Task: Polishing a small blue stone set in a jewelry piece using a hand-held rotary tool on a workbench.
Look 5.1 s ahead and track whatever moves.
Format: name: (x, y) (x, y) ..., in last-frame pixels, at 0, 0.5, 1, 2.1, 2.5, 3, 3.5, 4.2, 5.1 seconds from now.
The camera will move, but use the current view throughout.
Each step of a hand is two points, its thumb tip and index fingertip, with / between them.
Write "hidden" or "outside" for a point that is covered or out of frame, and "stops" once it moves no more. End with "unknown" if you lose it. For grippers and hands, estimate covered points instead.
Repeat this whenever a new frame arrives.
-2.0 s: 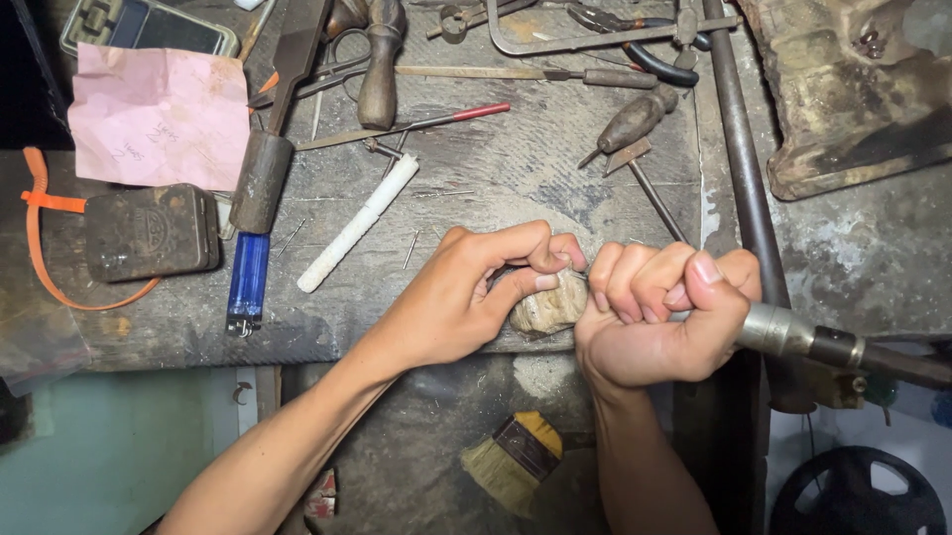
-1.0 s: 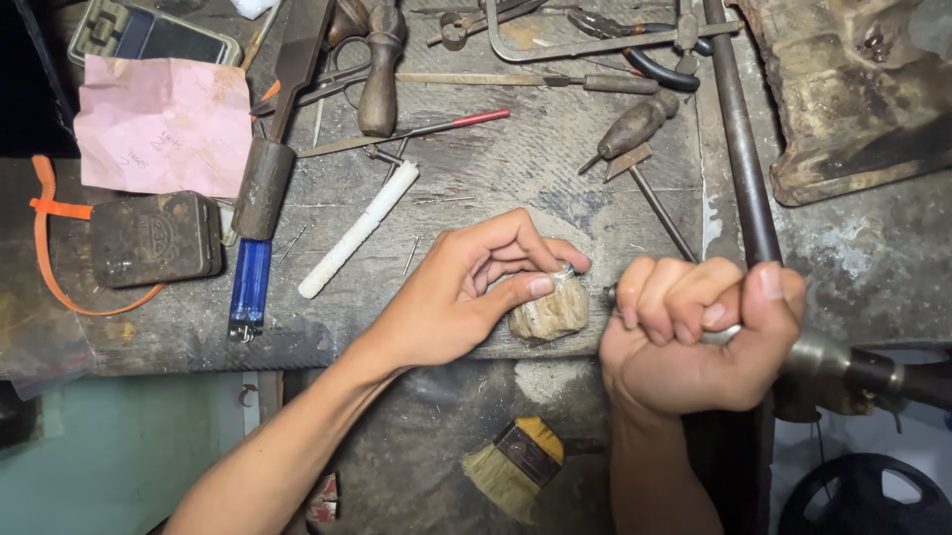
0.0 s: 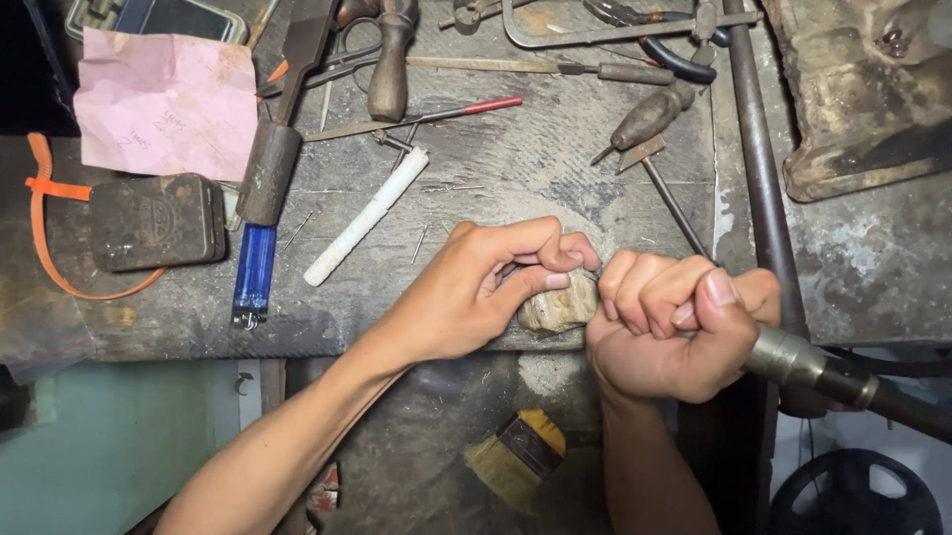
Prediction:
silver rotary tool handpiece: (771, 352) (770, 337) (794, 336) (771, 340) (764, 343) (760, 345) (759, 345) (745, 335) (881, 417)
left hand: (563, 277)/(546, 282) (561, 275)/(549, 283) (572, 272)/(588, 266) (565, 273)/(539, 282) (563, 274)/(542, 283) (563, 276)/(536, 282) (567, 274)/(533, 284) (568, 276)/(522, 280) (557, 272)/(551, 264)
right hand: (709, 284)/(701, 324) (707, 274)/(699, 314) (731, 274)/(713, 313) (704, 278)/(700, 315) (693, 279)/(686, 319) (691, 281)/(685, 320) (691, 282)/(680, 326) (673, 277)/(668, 312) (806, 341)/(780, 379)

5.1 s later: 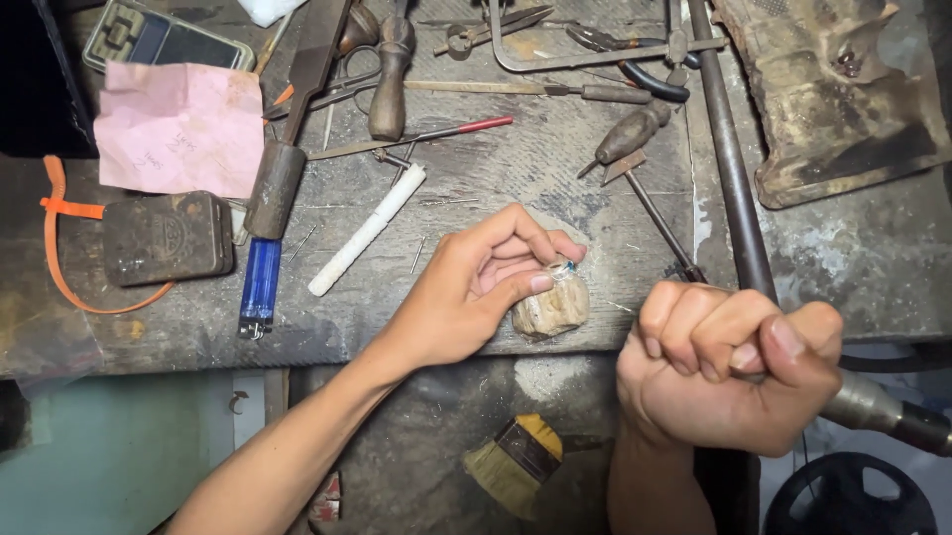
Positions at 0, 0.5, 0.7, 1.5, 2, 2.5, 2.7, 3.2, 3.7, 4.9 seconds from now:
silver rotary tool handpiece: (842, 397) (865, 407) (881, 417) (945, 440) (931, 427) (917, 414) (888, 406) (828, 390) (807, 387) (819, 366)
silver ring with blue stone: (562, 269) (551, 266) (553, 268) (493, 259) (492, 265) (492, 265) (492, 265) (492, 265) (492, 265) (566, 277)
white wax stick: (367, 230) (367, 230) (367, 230) (367, 230) (367, 230) (384, 210) (427, 252) (559, 335) (553, 336) (377, 239)
left hand: (549, 277)/(543, 269) (554, 287)/(556, 243) (547, 284)/(535, 234) (481, 272)/(514, 230) (515, 388)/(562, 381) (392, 243)/(371, 201) (437, 267)/(424, 241) (554, 355)/(551, 353) (549, 355)/(548, 349) (549, 281)/(573, 270)
right hand: (774, 332)/(753, 367) (794, 343)/(772, 378) (810, 352)/(784, 385) (879, 368)/(837, 408) (867, 357)/(827, 397) (852, 346)/(813, 391) (814, 341)/(786, 389) (763, 328)/(740, 374) (745, 326)/(723, 371) (811, 298)/(739, 340)

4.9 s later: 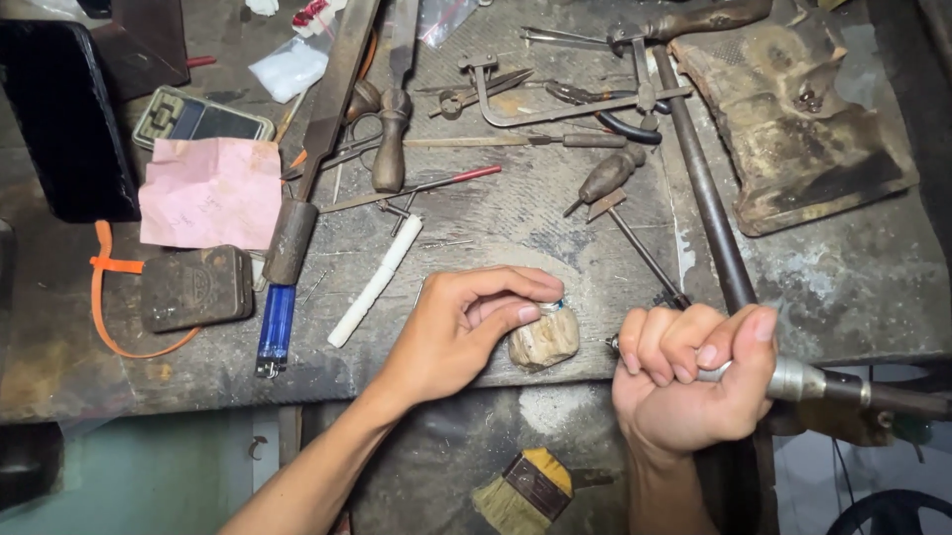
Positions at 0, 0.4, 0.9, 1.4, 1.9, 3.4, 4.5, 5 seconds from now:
silver rotary tool handpiece: (782, 379) (753, 363) (736, 359) (736, 360) (733, 357) (721, 345) (754, 356) (735, 347)
left hand: (535, 311)/(557, 300) (541, 311)/(547, 319) (543, 312)/(542, 315) (541, 305)/(527, 316) (543, 304)/(525, 318) (537, 305)/(518, 316) (541, 304)/(528, 309) (544, 311)/(537, 317)
right hand: (769, 315)/(709, 358) (711, 300)/(680, 341) (687, 299)/(670, 341) (689, 304)/(671, 342) (687, 301)/(669, 339) (671, 292)/(659, 331) (707, 300)/(685, 339) (682, 292)/(668, 332)

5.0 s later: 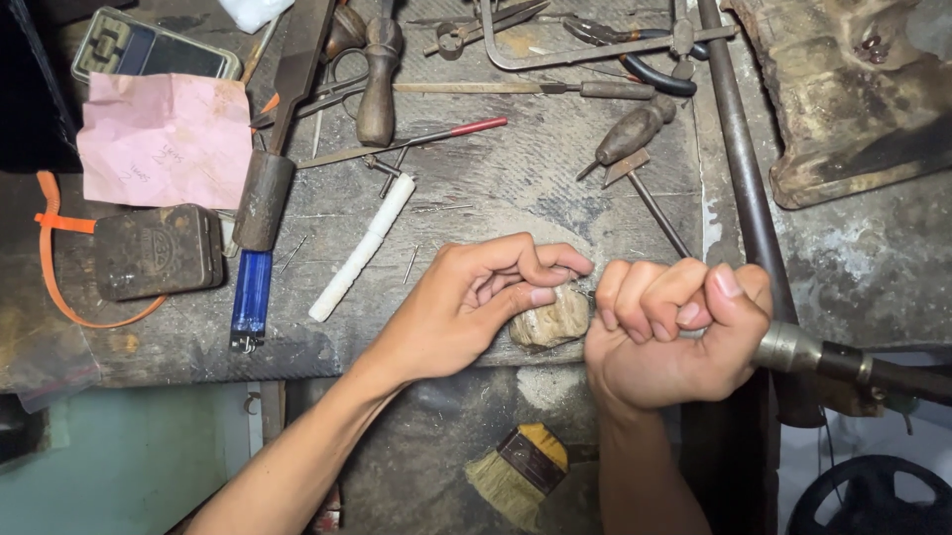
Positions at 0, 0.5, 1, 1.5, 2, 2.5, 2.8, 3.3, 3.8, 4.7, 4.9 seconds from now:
silver rotary tool handpiece: (776, 346) (766, 336) (760, 333) (762, 345) (774, 365) (760, 353) (751, 357) (745, 353) stops
right hand: (718, 278)/(697, 324) (708, 269)/(690, 320) (702, 269)/(685, 316) (696, 279)/(682, 324) (709, 295)/(694, 333) (696, 288)/(684, 328) (685, 293)/(679, 335) (678, 289)/(678, 331) (675, 291)/(676, 329) stops

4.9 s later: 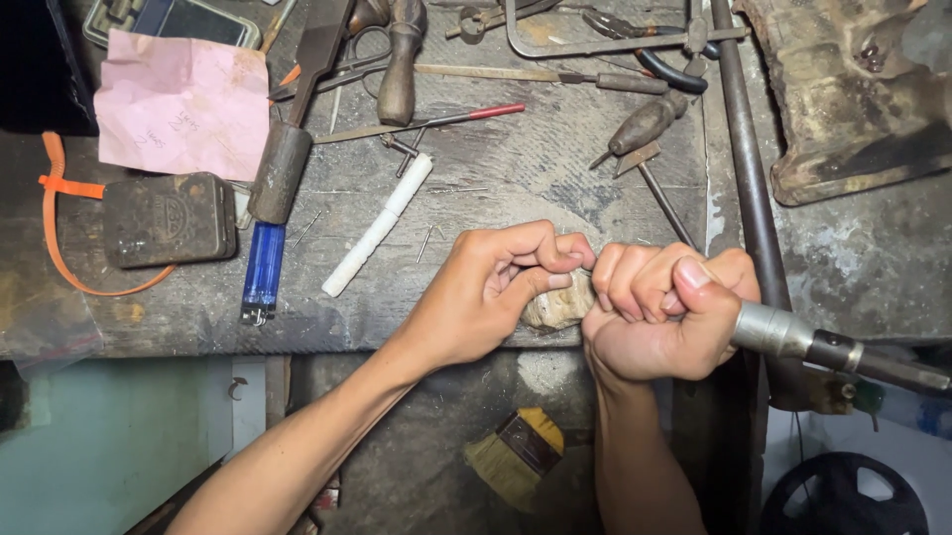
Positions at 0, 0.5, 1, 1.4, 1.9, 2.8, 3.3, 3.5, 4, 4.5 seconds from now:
silver rotary tool handpiece: (756, 327) (770, 339) (851, 397) (889, 426) (930, 464) outside (937, 445) (891, 416) (820, 398) (836, 392)
silver ring with blue stone: (579, 272) (582, 270) (573, 260) (566, 256) (565, 258) (490, 237) stops
white wax stick: (379, 224) (379, 224) (379, 224) (379, 224) (379, 224) (379, 224) (392, 199) (458, 252) (562, 325) (417, 205)
left hand: (560, 275)/(554, 288) (564, 272)/(553, 282) (560, 275)/(545, 262) (555, 270)/(544, 240) (556, 276)/(547, 240) (567, 346)/(563, 300) (384, 223)/(383, 189) (465, 269)/(462, 229) (564, 351)/(569, 319) (440, 225)/(434, 186)
right hand: (686, 270)/(688, 307) (704, 280)/(699, 315) (777, 331)/(761, 371) (808, 359)/(787, 396) (857, 403)/(819, 431) (890, 410)/(852, 443) (868, 376)/(825, 414) (818, 346)/(790, 396) (761, 328)/(733, 379) (783, 317)/(747, 368)

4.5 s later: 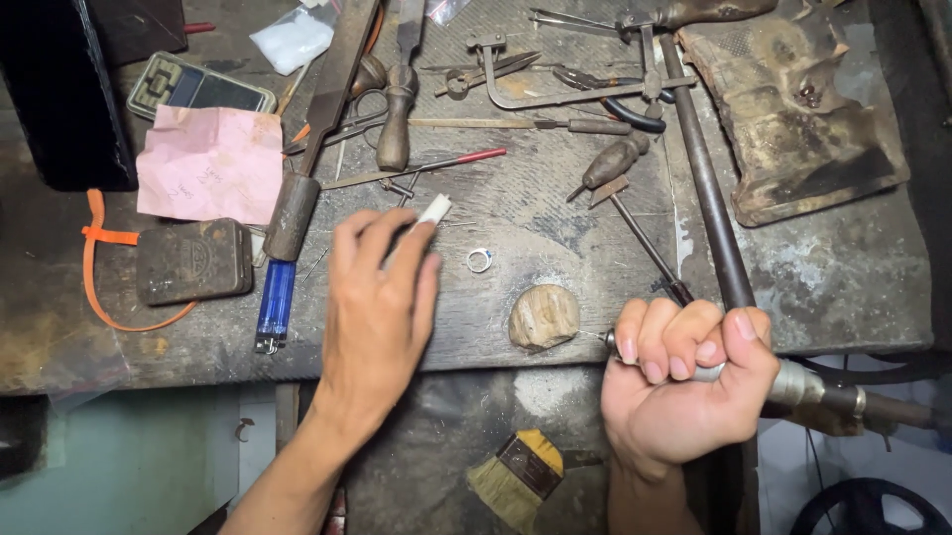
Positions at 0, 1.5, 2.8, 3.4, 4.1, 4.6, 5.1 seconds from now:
silver rotary tool handpiece: (782, 382) (807, 377) (800, 326) (786, 311) (788, 312) (784, 307) (739, 294)
silver ring with blue stone: (479, 260) (526, 292) (514, 281) (521, 291) (518, 297) (541, 288) (550, 286)
white wax stick: (414, 238) (385, 240) stops
left hand: (434, 254)/(427, 220) (524, 299)/(537, 279) (510, 295)/(514, 286) (517, 310)/(505, 285) (521, 305)/(527, 287) (548, 303)/(548, 283) (543, 298)/(556, 289)
right hand: (733, 319)/(707, 366) (758, 317)/(735, 365) (759, 290)/(761, 308) (745, 285)/(783, 271) (757, 284)/(782, 271) (762, 271)/(764, 275) (728, 244)/(670, 292)

